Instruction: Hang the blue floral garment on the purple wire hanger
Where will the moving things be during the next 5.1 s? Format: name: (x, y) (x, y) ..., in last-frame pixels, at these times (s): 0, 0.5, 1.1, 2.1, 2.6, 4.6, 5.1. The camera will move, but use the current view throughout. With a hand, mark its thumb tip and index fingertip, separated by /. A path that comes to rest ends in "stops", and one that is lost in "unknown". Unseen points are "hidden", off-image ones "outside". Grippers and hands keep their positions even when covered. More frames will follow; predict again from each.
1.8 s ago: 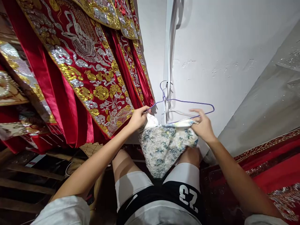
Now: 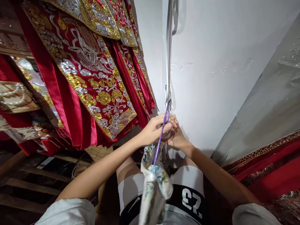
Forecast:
blue floral garment: (155, 178) (159, 136) (165, 144) (173, 138) (167, 136) (174, 162) (163, 148)
purple wire hanger: (161, 137) (180, 105) (168, 114) stops
left hand: (175, 125)/(178, 132) (142, 121)/(148, 120) (150, 149)/(149, 144) (167, 159)/(169, 161) (169, 151)/(169, 150) (158, 158)/(153, 164) (140, 137)/(137, 136)
right hand: (158, 138)/(160, 119) (188, 124)/(197, 104) (179, 136)/(180, 137) (170, 151)/(171, 159) (177, 114)/(176, 119) (179, 141)/(175, 138) (187, 129)/(182, 127)

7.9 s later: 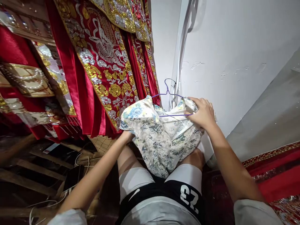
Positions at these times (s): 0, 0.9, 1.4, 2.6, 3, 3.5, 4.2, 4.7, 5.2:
blue floral garment: (164, 137) (166, 142) (162, 142) (168, 133) (169, 136) (170, 134) (170, 155) (166, 145) (164, 145)
purple wire hanger: (169, 103) (171, 110) stops
left hand: (138, 116)/(143, 120) (153, 147)/(151, 145) (150, 150)/(142, 146) (168, 149)/(166, 149) (171, 110)/(170, 113) (139, 127)/(140, 131) (171, 134)/(173, 130) (151, 137)/(151, 142) (143, 128)/(144, 130)
right hand: (186, 112)/(188, 100) (183, 138)/(183, 135) (167, 149)/(167, 155) (174, 112)/(174, 116) (172, 120)/(173, 124) (168, 144)/(170, 149) (166, 149)/(167, 143) (175, 124)/(171, 120) (181, 128)/(177, 126)

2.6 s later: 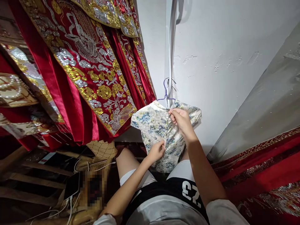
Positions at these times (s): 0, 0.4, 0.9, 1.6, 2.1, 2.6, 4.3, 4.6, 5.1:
blue floral garment: (165, 131) (166, 135) (168, 132) (168, 154) (164, 144) (162, 144) (172, 136) (159, 171) (169, 132)
purple wire hanger: (166, 100) (166, 100) (166, 100) (166, 100) (166, 100) (166, 100) (151, 103) (150, 133) (190, 103)
left hand: (167, 147)/(165, 148) (165, 108)/(165, 111) (136, 128)/(137, 132) (167, 132)/(170, 128) (148, 138)/(148, 143) (139, 129)/(141, 131) (153, 103)/(153, 99) (152, 130)/(157, 121) (138, 111)/(146, 112)
right hand: (169, 109)/(169, 114) (168, 118)/(169, 122) (165, 142)/(169, 147) (164, 148)/(165, 142) (171, 122)/(167, 117) (178, 125)/(174, 123) unknown

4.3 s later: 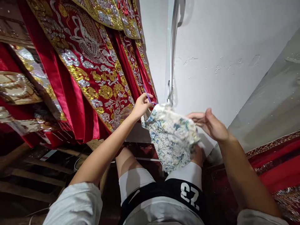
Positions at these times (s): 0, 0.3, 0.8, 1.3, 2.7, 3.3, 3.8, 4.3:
blue floral garment: (171, 136) (157, 170) (168, 132) (167, 138) (170, 130) (167, 136) (176, 130) (169, 153)
purple wire hanger: (151, 103) (149, 133) (189, 104) (173, 102) stops
left hand: (154, 103)/(154, 100) (151, 129)/(156, 121) (139, 111)/(146, 112) (148, 140)/(149, 139) (172, 155)/(172, 157) (162, 105)/(165, 106) (147, 130)/(146, 129) (168, 132)/(169, 135)

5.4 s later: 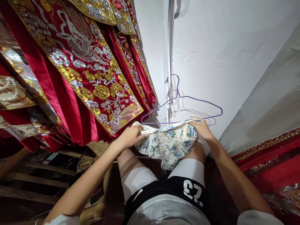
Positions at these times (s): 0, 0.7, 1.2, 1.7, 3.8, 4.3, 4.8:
blue floral garment: (166, 144) (179, 139) (182, 139) (174, 135) (158, 135) (167, 140) (159, 137)
purple wire hanger: (180, 109) (178, 105) (171, 106) (171, 105) (161, 98) (165, 108) (165, 108)
left hand: (148, 138)/(142, 138) (154, 111)/(159, 110) (153, 105)/(155, 102) (147, 108)/(147, 109) (132, 131)/(140, 129) (147, 150)/(146, 148) (151, 155)/(153, 154)
right hand: (187, 122)/(190, 125) (213, 118)/(222, 107) unknown

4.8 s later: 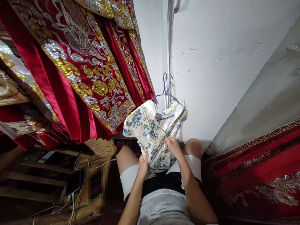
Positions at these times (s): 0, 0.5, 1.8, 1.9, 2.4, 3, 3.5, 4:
blue floral garment: (157, 134) (156, 134) (166, 131) (166, 131) (165, 131) (173, 127) (169, 145) (170, 154)
left hand: (150, 151)/(152, 151) (145, 150)/(140, 148) (166, 106)/(167, 105) (165, 106)/(167, 106) (162, 104)/(162, 105) (143, 126)/(143, 127) (165, 135)/(165, 136) (164, 137)/(170, 141)
right hand: (165, 136)/(164, 144) (167, 137)/(168, 144) (168, 105)/(167, 112) (168, 106)/(167, 113) (171, 112)/(168, 115) (171, 132)/(172, 138) (172, 128)/(170, 136) (173, 143)/(175, 141)

